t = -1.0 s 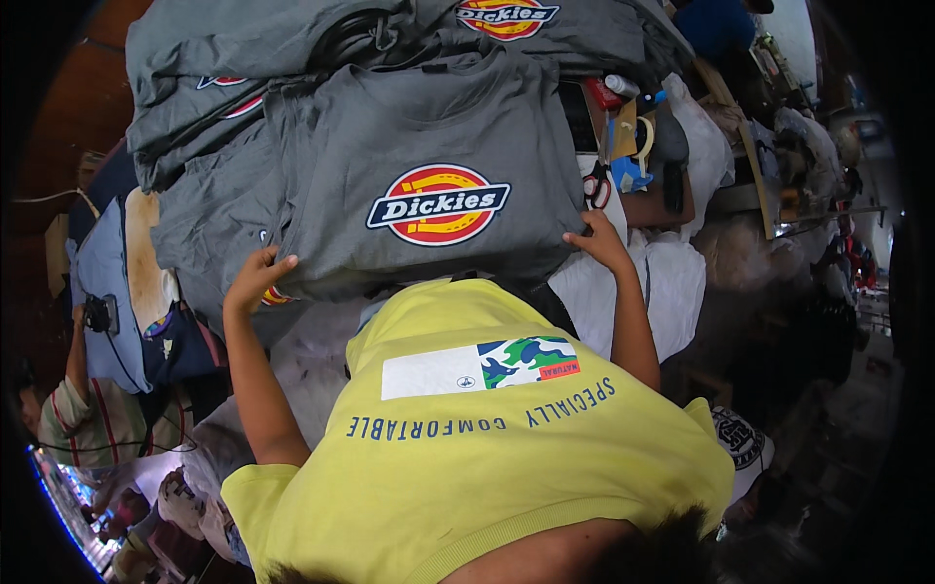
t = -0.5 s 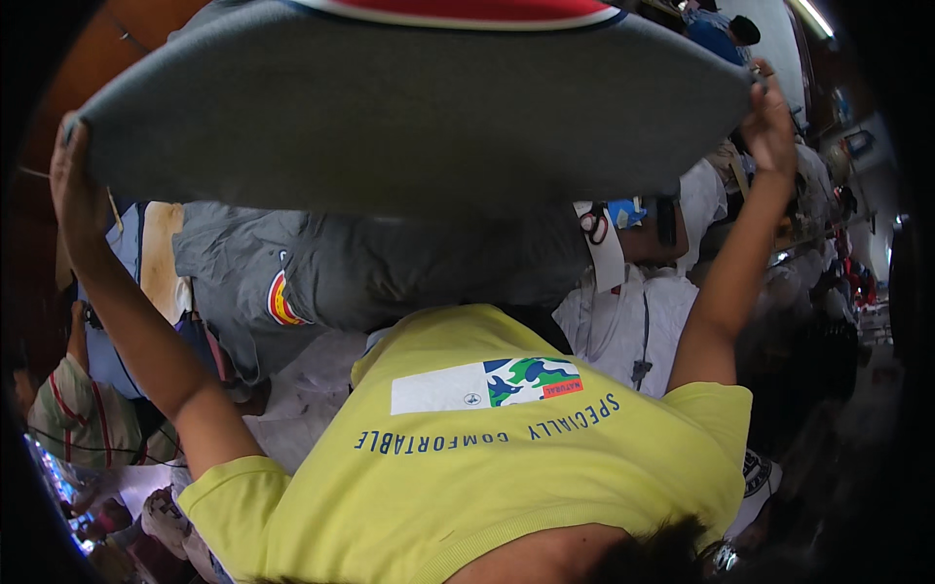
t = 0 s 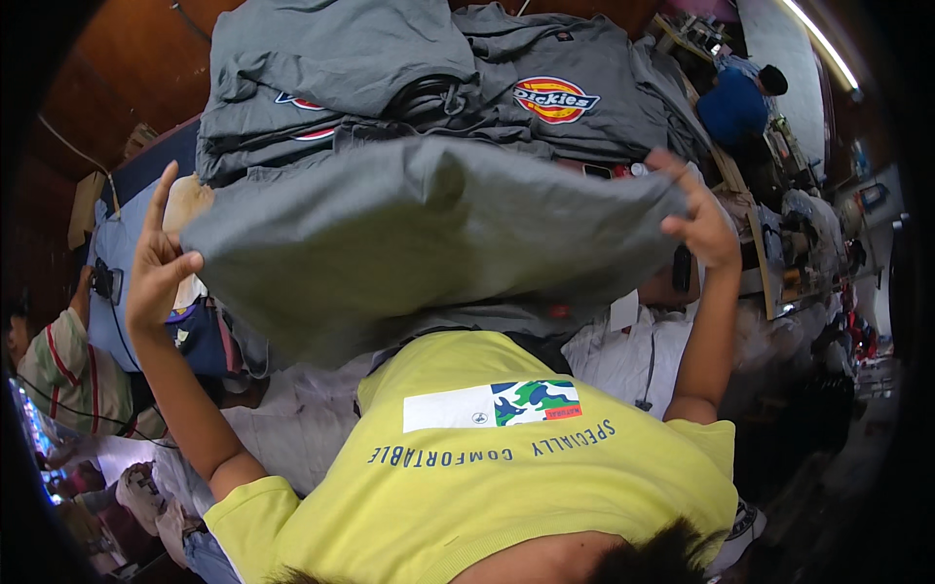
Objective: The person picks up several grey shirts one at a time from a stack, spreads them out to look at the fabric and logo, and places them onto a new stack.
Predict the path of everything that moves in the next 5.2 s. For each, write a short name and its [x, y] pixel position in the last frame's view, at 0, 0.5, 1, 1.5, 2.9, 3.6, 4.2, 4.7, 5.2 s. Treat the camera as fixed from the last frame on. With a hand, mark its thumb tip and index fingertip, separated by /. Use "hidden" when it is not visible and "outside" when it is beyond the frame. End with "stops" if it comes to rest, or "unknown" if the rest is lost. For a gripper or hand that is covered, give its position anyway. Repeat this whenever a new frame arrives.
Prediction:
grey Dickies T-shirt: [431, 234] [392, 254] [375, 239] [375, 239] [375, 239] [375, 239] [383, 245] [324, 164] [145, 53]
grey Dickies T-shirt: [343, 55] [343, 55] [326, 52] [322, 48] [339, 93] [325, 79] stops
left hand: [200, 258]/[183, 180] [177, 227]/[181, 209] [269, 112]/[259, 116] [272, 31]/[264, 17] [264, 52]/[256, 49] [246, 116]/[244, 110] [232, 210]/[226, 202] [93, 101]/[96, 94] [114, 70]/[114, 65]
right hand: [673, 218]/[662, 156] [591, 145]/[582, 140] [377, 109]/[395, 118] outside [407, 29]/[408, 25] [463, 33]/[462, 37] [502, 157]/[504, 153] outside outside

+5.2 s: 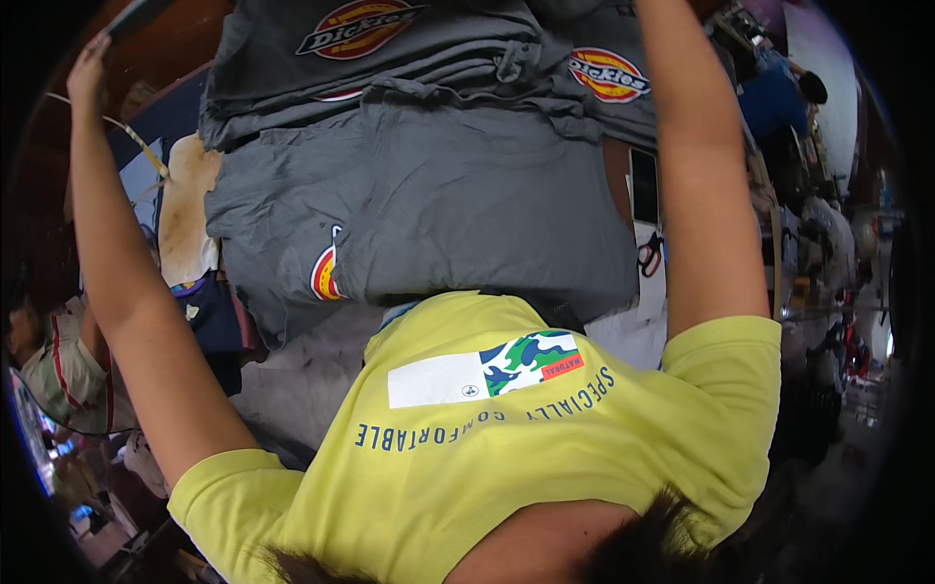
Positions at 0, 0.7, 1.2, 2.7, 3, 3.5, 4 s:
grey Dickies T-shirt: [139, 15] [498, 214] [499, 220] [455, 220] [462, 222] [448, 230] [466, 189]
left hand: [104, 38]/[104, 31] [363, 249]/[348, 238] [342, 268]/[333, 268] [291, 274]/[269, 273] [303, 276]/[301, 277] [273, 274]/[276, 275] [229, 182]/[232, 177]
right hand: outside [616, 244]/[631, 231] [632, 254]/[643, 248] [614, 268]/[611, 276] [604, 282]/[610, 286] [625, 282]/[629, 278] [664, 254]/[664, 246]

